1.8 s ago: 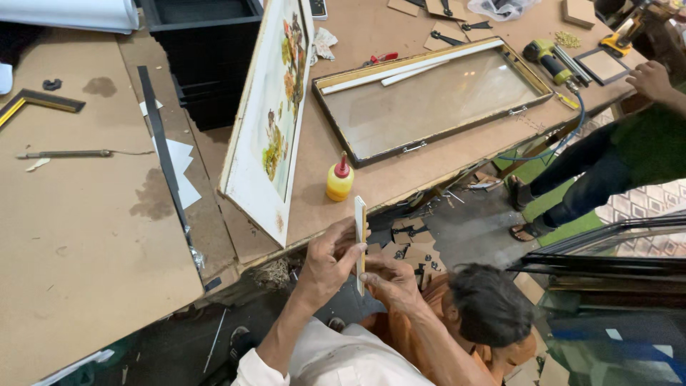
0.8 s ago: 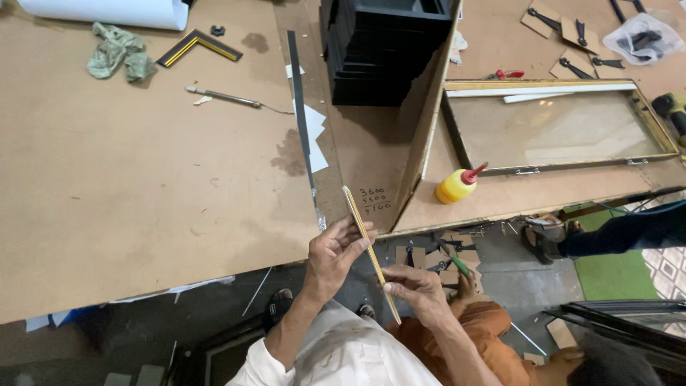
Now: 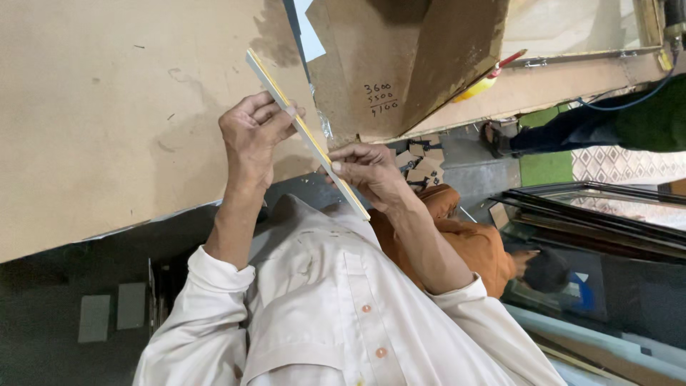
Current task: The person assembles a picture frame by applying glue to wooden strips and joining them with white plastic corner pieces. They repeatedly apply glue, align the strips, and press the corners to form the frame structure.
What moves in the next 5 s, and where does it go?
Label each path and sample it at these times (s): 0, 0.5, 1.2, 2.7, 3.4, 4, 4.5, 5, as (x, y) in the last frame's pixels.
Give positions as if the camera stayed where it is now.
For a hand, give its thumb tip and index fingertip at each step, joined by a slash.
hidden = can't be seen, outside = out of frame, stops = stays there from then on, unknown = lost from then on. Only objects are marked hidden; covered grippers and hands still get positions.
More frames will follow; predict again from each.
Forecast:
pale wooden strip with white backing: (309, 135) (297, 129) (299, 119) (281, 106) (183, 112) (142, 145) (172, 131) (174, 132)
yellow glue bottle with red nozzle: (479, 84) (479, 84) (479, 84) (479, 84) (501, 91) (330, 130) (286, 84) (260, 72)
left hand: (291, 110)/(285, 97) (281, 105)/(276, 92) (286, 92)/(280, 76) (281, 115)/(288, 104) (203, 140)/(194, 120) (110, 193)/(74, 181) (162, 222)/(160, 222) (160, 214)/(154, 214)
right hand: (338, 169)/(330, 158) (323, 166)/(317, 157) (319, 156)/(316, 145) (312, 158)/(316, 133) (476, 102)/(505, 88) (358, 143)/(357, 106) (296, 85)/(311, 65) (266, 68)/(281, 49)

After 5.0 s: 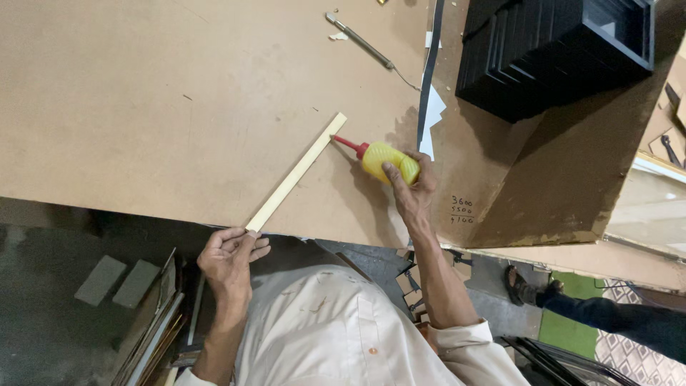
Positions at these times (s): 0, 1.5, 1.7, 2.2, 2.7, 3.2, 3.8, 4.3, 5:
pale wooden strip with white backing: (296, 174) (293, 175) (293, 169) (294, 170) (289, 169) (291, 168) (283, 166) stops
yellow glue bottle with red nozzle: (386, 162) (379, 162) (377, 154) (370, 170) (365, 172) (343, 204) (332, 209) (330, 200) (302, 236)
right hand: (390, 160)/(406, 152) (389, 154)/(405, 145) (378, 164)/(393, 153) (371, 179)/(387, 166) (365, 184)/(379, 171) (351, 214)/(366, 198) (350, 209)/(365, 192) (339, 207)/(353, 193) (325, 230)/(337, 212)

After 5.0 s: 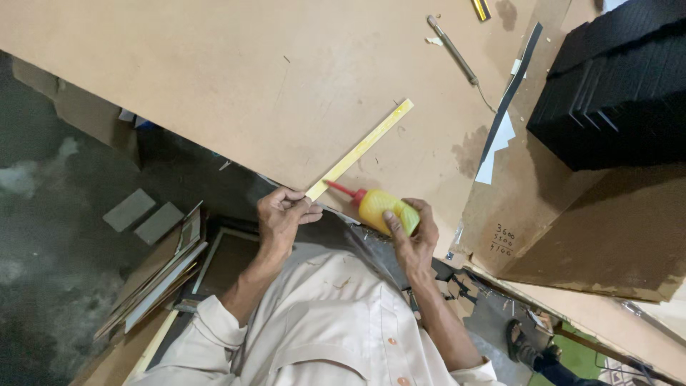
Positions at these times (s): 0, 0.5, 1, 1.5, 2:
pale wooden strip with white backing: (358, 151) (356, 149) (364, 144) (362, 145) (355, 133)
yellow glue bottle with red nozzle: (385, 211) (391, 208) (412, 180) (457, 140) (528, 175)
left hand: (308, 198)/(308, 198) (306, 196)/(306, 195) (311, 188)/(310, 187) (309, 190)/(308, 188) (293, 170)/(291, 168)
right hand: (384, 219)/(399, 206) (388, 219)/(401, 207) (424, 177)/(442, 169) (463, 138)/(477, 139) (547, 182)/(542, 178)

